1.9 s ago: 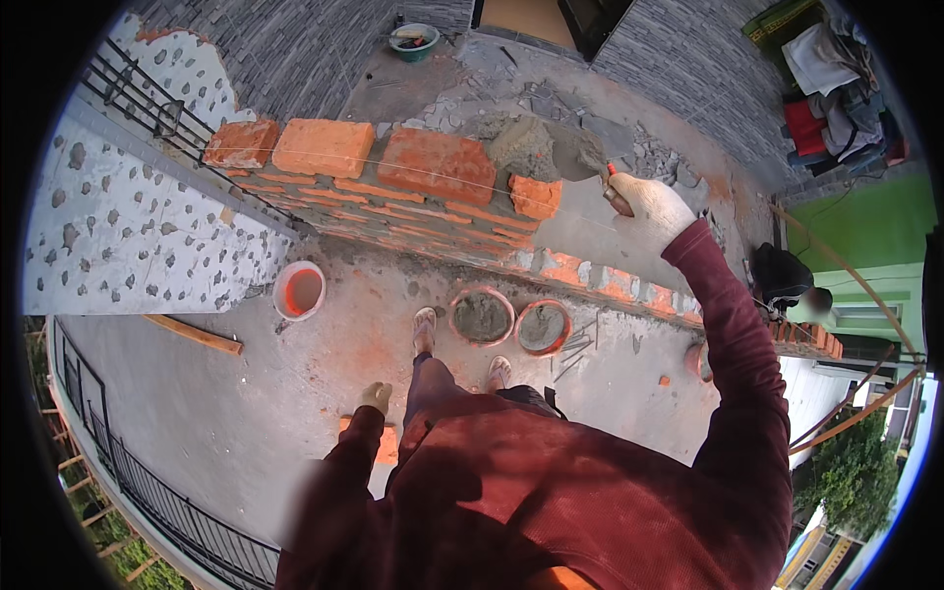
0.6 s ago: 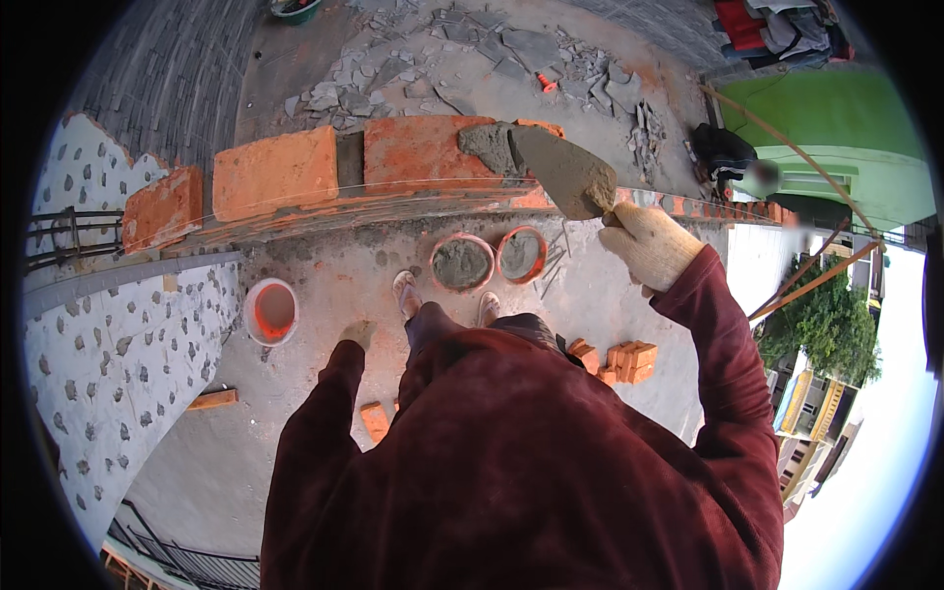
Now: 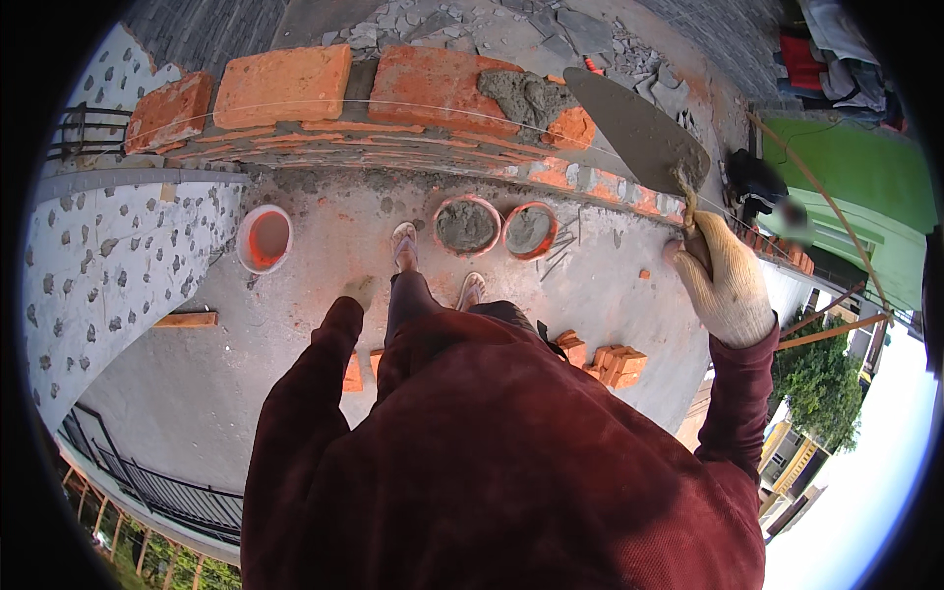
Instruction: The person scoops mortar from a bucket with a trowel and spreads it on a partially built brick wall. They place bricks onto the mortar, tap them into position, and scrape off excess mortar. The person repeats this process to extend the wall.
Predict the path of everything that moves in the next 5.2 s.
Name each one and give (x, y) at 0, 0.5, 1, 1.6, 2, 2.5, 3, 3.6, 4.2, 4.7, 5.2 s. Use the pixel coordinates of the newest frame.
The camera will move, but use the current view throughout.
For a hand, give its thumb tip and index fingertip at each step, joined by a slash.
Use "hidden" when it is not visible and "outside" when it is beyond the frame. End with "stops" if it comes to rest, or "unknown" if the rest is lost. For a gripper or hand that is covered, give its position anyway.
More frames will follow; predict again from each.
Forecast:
steel trowel with wooden handle: (656, 147) (509, 246) (491, 223) (471, 242) (487, 239) (570, 227) (437, 40) (434, 152) (424, 138) (422, 139) (424, 130)
left hand: (378, 280)/(374, 278) (454, 362)/(419, 336) (440, 373)/(424, 356) (436, 377)/(423, 359) (437, 366)/(422, 349) (424, 307)/(411, 299) (340, 300)/(329, 298) (280, 124)/(308, 112) (269, 121)/(299, 99) (277, 145)/(304, 126) (318, 200)/(335, 193)
right hand: (681, 255)/(687, 229) (530, 271)/(531, 265) (500, 238)/(502, 237) (465, 261)/(468, 256) (491, 265)/(491, 257) (625, 286)/(615, 267) (484, 117)/(493, 84) (467, 192)/(452, 207) (427, 214)/(456, 197) (445, 185)/(456, 206) (448, 195)/(461, 204)

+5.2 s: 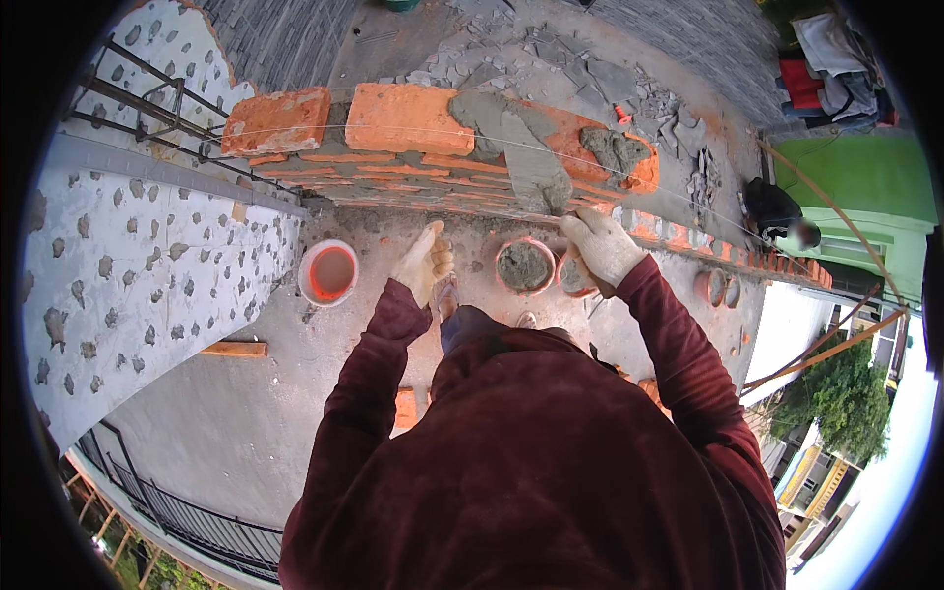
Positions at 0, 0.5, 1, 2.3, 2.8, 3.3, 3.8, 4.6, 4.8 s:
steel trowel with wooden handle: (540, 174) (556, 191) (562, 271) (534, 280) (621, 288) (659, 145) (667, 194) (675, 213) (667, 206)
left hand: (426, 230)/(438, 225) (436, 300)/(438, 297) (515, 400)/(477, 378) (500, 402)/(484, 385) (494, 364)/(475, 356) (433, 347)/(415, 345) (417, 296)/(407, 294) (431, 291)/(426, 288) (431, 295)/(422, 290)
right hand: (563, 227)/(569, 236) (569, 237)/(579, 222) (580, 288)/(581, 284) (543, 300)/(543, 295) (660, 319)/(658, 309) (686, 193)/(687, 182) (685, 232)/(684, 244) (690, 242)/(685, 258) (694, 231)/(673, 252)

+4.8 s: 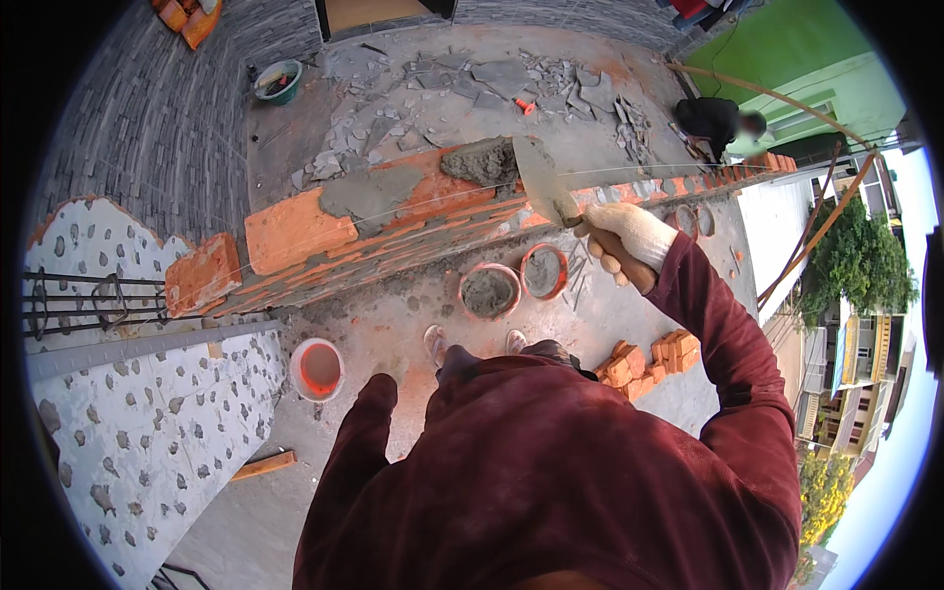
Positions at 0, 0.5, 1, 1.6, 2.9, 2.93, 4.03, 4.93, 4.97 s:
steel trowel with wooden handle: (552, 195) (532, 197) (548, 184) (522, 172) (558, 276) (553, 286) (527, 292) (602, 297) (606, 291)
left hand: (406, 357)/(398, 356) (408, 366)/(402, 365) (401, 353)/(396, 349) (399, 358)/(394, 358) (458, 438)/(435, 427) (463, 441)/(438, 428) (445, 430)/(431, 413) (453, 410)/(432, 398) (450, 408)/(428, 397)
right hand: (589, 205)/(579, 236) (564, 207)/(545, 234) (565, 215)/(574, 233) (565, 213)/(573, 219) (581, 305)/(582, 297) (574, 310)/(574, 304) (526, 307)/(527, 306) (621, 326)/(623, 321) (630, 323)/(630, 317)

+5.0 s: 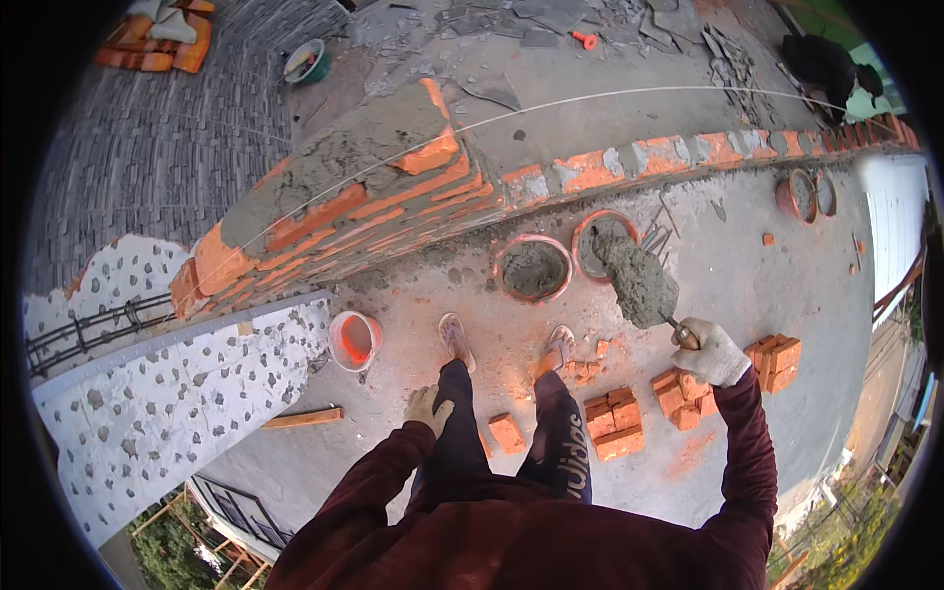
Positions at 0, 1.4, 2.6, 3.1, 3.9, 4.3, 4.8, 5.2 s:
steel trowel with wooden handle: (652, 298) (343, 198) (327, 250) (475, 185) (674, 258) (619, 296) (602, 249) (613, 278)
left hand: (450, 403)/(434, 385) (414, 339)/(419, 333) (381, 365)/(385, 362) (371, 377)/(373, 371) (435, 410)/(431, 386) (436, 405)/(438, 370) (438, 408)/(440, 379) (448, 398)/(445, 368)
right hand: (677, 355)/(681, 345) (360, 261)/(413, 265) (368, 307)/(383, 286) (521, 247)/(533, 231) (653, 310)/(664, 307) (616, 324)/(621, 321) (591, 269)/(595, 267) (607, 315)/(610, 311)

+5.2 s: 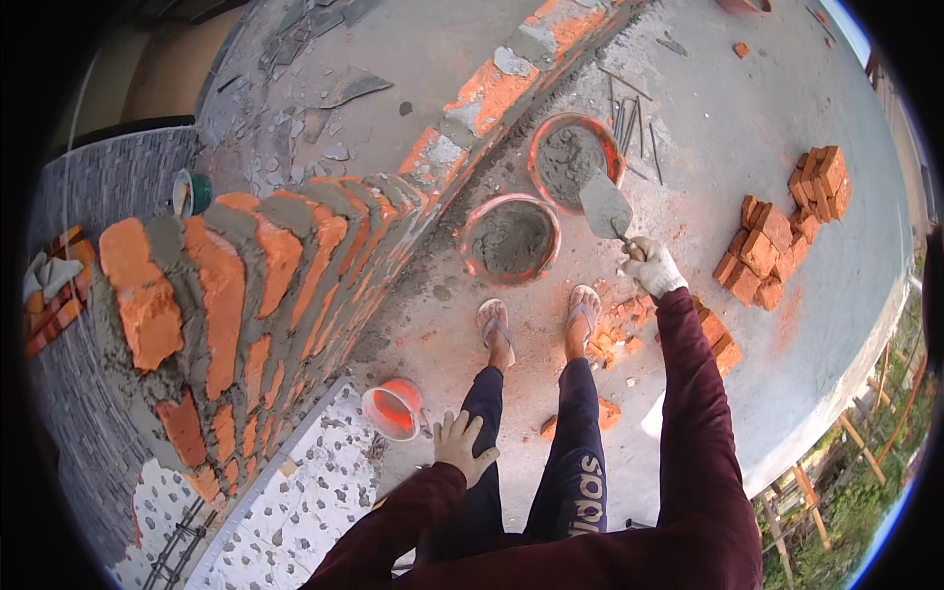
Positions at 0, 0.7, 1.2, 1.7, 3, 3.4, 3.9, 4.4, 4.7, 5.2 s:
steel trowel with wooden handle: (609, 215) (54, 305) outside (722, 581) (703, 478) (787, 495) outside hidden hidden (695, 453)
orange clay brick: (724, 354) (724, 354) (724, 354) (724, 354) (710, 382) (701, 525) outside outside (67, 438) (119, 313)
left hand: (496, 452)/(477, 420) (412, 417)/(399, 394) (429, 401)/(425, 384) (399, 404)/(407, 367) (711, 387)/(703, 364) (671, 517)/(710, 508) outside/(506, 570) outside/(124, 557) unknown
right hand: (626, 264)/(628, 257) (286, 571)/(140, 543) outside (701, 567)/(703, 568) (681, 504)/(681, 500) (747, 529)/(754, 508) outside unknown

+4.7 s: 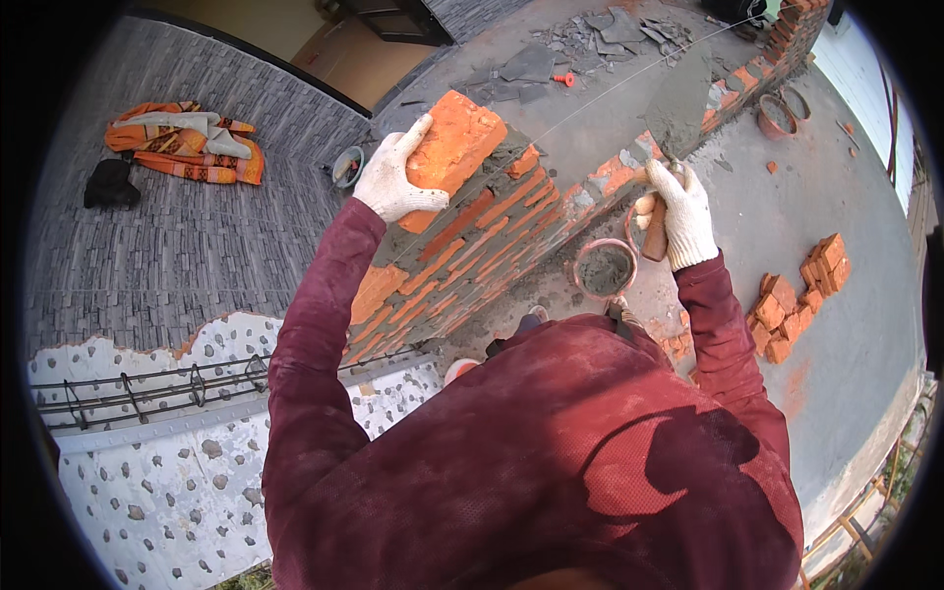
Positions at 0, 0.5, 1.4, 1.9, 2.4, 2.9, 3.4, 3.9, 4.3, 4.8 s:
steel trowel with wooden handle: (676, 133) (702, 283) (478, 94) (461, 111) (462, 123) (451, 132) (446, 138) (476, 107) (461, 123) (462, 117)
orange clay brick: (448, 152) (480, 154) (478, 153) (471, 160) (472, 163) (469, 172) (470, 169) (478, 163) (470, 168) (470, 165)
left hand: (445, 203)/(428, 120) (470, 190)/(466, 123) (466, 207)/(454, 138) (474, 202)/(465, 140) (474, 199)/(466, 140) (456, 185)/(455, 159) (456, 185)/(457, 157) (456, 184)/(462, 156) (455, 183)/(461, 156) (449, 181)/(441, 150)
right hand: (654, 170)/(651, 171) (675, 302)/(675, 307) (520, 168)/(523, 130) (496, 166)/(499, 130) (488, 174)/(497, 142) (478, 190)/(480, 151) (472, 200)/(474, 161) (497, 186)/(505, 147) (487, 184)/(492, 146) (506, 164)/(502, 128)

